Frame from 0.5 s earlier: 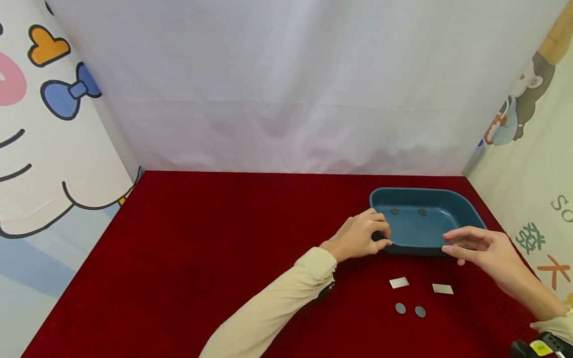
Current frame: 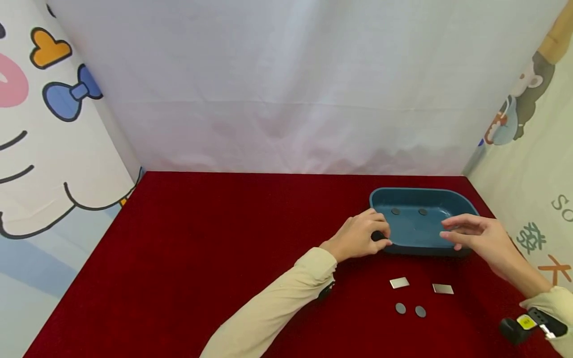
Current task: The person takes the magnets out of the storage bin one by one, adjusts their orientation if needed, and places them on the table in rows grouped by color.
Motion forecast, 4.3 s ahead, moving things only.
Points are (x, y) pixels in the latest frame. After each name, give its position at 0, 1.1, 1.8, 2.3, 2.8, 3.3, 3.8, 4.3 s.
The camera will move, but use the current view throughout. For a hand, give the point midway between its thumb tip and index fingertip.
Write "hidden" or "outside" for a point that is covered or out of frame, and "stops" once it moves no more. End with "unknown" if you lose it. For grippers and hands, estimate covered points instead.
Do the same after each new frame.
right hand: (430, 227) (423, 211) (422, 210) (415, 209) (410, 210) stops

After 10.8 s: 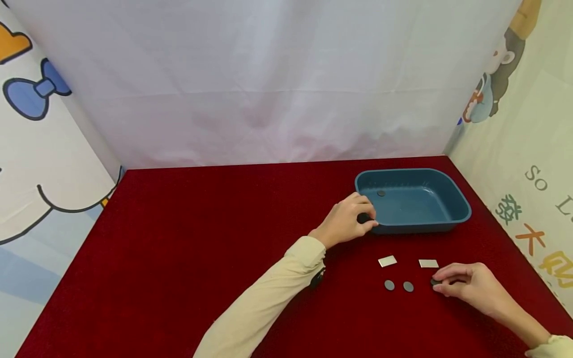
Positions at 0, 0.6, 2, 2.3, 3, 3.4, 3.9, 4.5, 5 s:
right hand: (421, 277) (421, 281) (425, 239) (421, 227) (403, 209) (397, 203) (391, 195) (384, 191) (378, 190)

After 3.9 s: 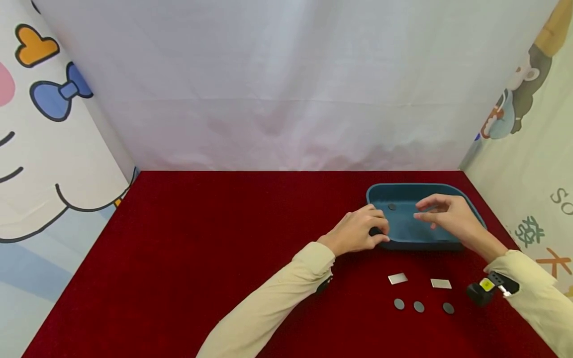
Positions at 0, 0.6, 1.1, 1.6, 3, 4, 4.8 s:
round dark gray magnet: (392, 207) (392, 207) (392, 207) (392, 207) (391, 209) (404, 206) (413, 206)
right hand: (405, 209) (397, 204) (390, 203) (383, 202) (380, 208) (392, 203) (401, 203)

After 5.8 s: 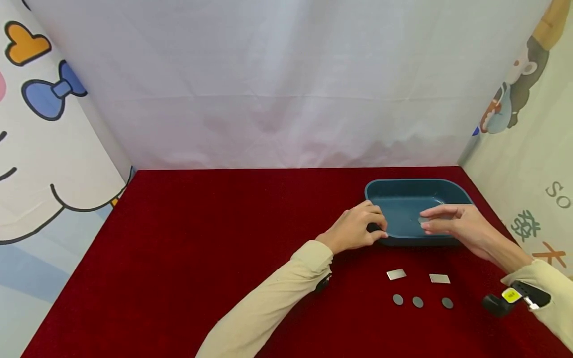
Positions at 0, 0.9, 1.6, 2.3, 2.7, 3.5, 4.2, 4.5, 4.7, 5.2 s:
round dark gray magnet: (424, 220) (441, 237) (455, 252) (464, 266) (468, 272) (470, 287) (467, 294) (468, 295) stops
right hand: (411, 216) (429, 231) (443, 244) (449, 257) (453, 263) (454, 276) (449, 286) (452, 290) stops

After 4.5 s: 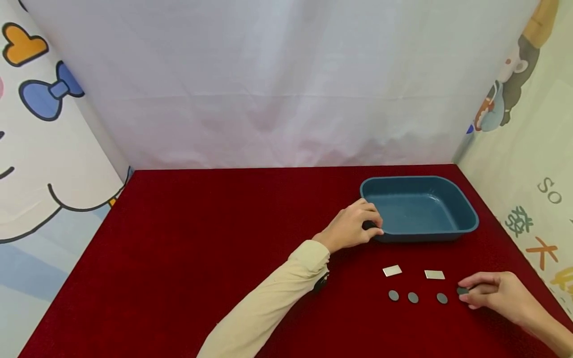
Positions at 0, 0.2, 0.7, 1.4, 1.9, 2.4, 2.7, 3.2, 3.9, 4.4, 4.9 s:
right hand: (447, 286) (449, 288) (448, 289) (449, 269) (441, 244) (433, 223) (426, 218) (417, 211) (400, 204) (386, 201) (378, 202)

